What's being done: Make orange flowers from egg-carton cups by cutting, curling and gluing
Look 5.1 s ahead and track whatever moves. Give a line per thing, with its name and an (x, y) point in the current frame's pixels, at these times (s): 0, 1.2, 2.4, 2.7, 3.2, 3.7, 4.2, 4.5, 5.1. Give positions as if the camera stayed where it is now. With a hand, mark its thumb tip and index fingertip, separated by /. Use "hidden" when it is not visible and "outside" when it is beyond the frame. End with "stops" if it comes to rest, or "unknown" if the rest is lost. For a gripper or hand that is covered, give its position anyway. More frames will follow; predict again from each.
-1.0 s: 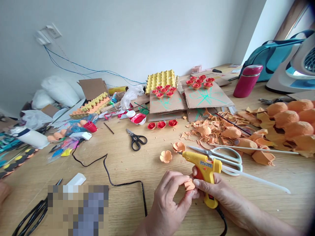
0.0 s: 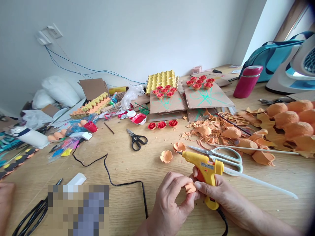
left hand: (189, 190)/(194, 188) (189, 191)/(194, 188) (189, 191)/(193, 187) (190, 190)/(193, 187) (190, 190)/(193, 182) (190, 189)/(193, 182) (192, 192)/(194, 184) (191, 192)/(195, 183) (182, 189)/(180, 174)

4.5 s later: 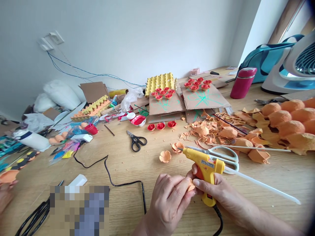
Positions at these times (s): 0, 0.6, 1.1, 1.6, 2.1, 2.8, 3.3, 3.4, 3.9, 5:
orange egg-carton flower bud: (191, 186) (189, 183) (190, 183) (191, 178) (189, 182) stops
left hand: (188, 190)/(192, 181) (180, 187)/(177, 173) (169, 171)/(171, 177) (144, 166)/(149, 182) (194, 193)/(191, 178) (188, 187)/(190, 180) (189, 190)/(189, 177) (189, 188)/(190, 178) (188, 186)/(190, 178) (189, 186)/(191, 174)
right hand: (194, 180)/(194, 178) (193, 178)/(194, 175) (195, 177)/(195, 174) (195, 173)/(197, 170) (193, 178)/(193, 176) (192, 178)/(191, 178) (194, 178)/(193, 174) stops

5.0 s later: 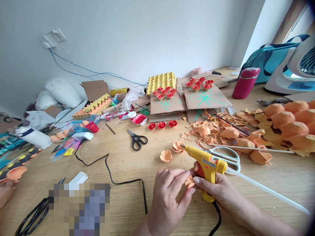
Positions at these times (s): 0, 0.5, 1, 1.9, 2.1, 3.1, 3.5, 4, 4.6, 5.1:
yellow hot glue gun: (209, 167) (210, 165) (205, 169) (206, 169) (206, 168) (217, 163) (215, 162) (220, 159) (222, 157) (224, 154)
orange egg-carton flower bud: (190, 182) (190, 181) (194, 189) (189, 188) (186, 185) (155, 161) stops
orange egg-carton petal cup: (179, 146) (179, 146) (179, 146) (179, 146) (179, 146) (179, 146) (179, 146) (180, 147) (184, 147) (187, 148)
left hand: (190, 186)/(192, 174) (190, 187)/(192, 174) (199, 197)/(196, 183) (197, 195)/(188, 186) (193, 190)/(188, 179) (154, 164)/(156, 159) (158, 166)/(157, 156) (180, 153)/(181, 147) (182, 153)/(186, 155) (181, 156)/(187, 157)
right hand: (194, 178)/(194, 174) (195, 175)/(195, 173) (193, 175)/(193, 180) (193, 182)/(192, 177) (194, 180)/(192, 176) (204, 167)/(199, 168) (203, 167)/(199, 169) (208, 165)/(202, 167) (210, 161)/(203, 165) (209, 156)/(206, 161)

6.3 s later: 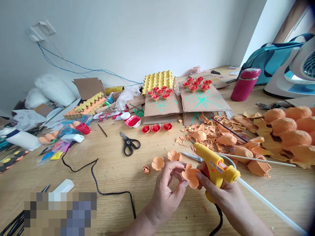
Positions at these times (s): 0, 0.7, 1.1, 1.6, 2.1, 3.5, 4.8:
yellow hot glue gun: (216, 168) (214, 168) (218, 171) (218, 170) (221, 177) hidden (200, 190)
orange egg-carton petal cup: (191, 176) (189, 178) (185, 173) (186, 173) (186, 175) (185, 189) (184, 189)
left hand: (186, 180)/(185, 170) (188, 185)/(188, 169) (186, 179)/(182, 162) (182, 176)/(186, 161) (181, 174)/(184, 169) (181, 199)/(184, 195) (180, 195)/(186, 199)
right hand: (194, 173)/(199, 175) (192, 176)/(197, 179) (195, 178)/(197, 175) (195, 177)/(198, 175) (195, 179)/(202, 181) unknown

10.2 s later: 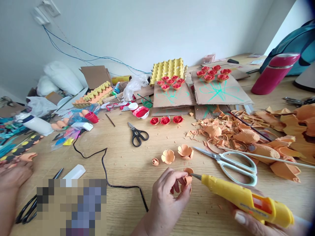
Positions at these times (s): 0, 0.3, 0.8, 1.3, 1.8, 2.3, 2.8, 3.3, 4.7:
yellow hot glue gun: (246, 200) (241, 193) (233, 179) (246, 173) (245, 172) (225, 184) (226, 186) (227, 189) (226, 185)
orange egg-carton petal cup: (188, 176) (189, 178) (202, 187) (208, 194) (198, 189) (200, 190) (202, 192) (202, 193) (200, 190)
left hand: (183, 183)/(189, 180) (185, 184)/(190, 183) (195, 194)/(203, 195) (199, 201)/(210, 202) (192, 195)/(199, 197) (195, 195)/(201, 193) (195, 197)/(207, 190) (192, 194)/(202, 194) (193, 196)/(202, 196)

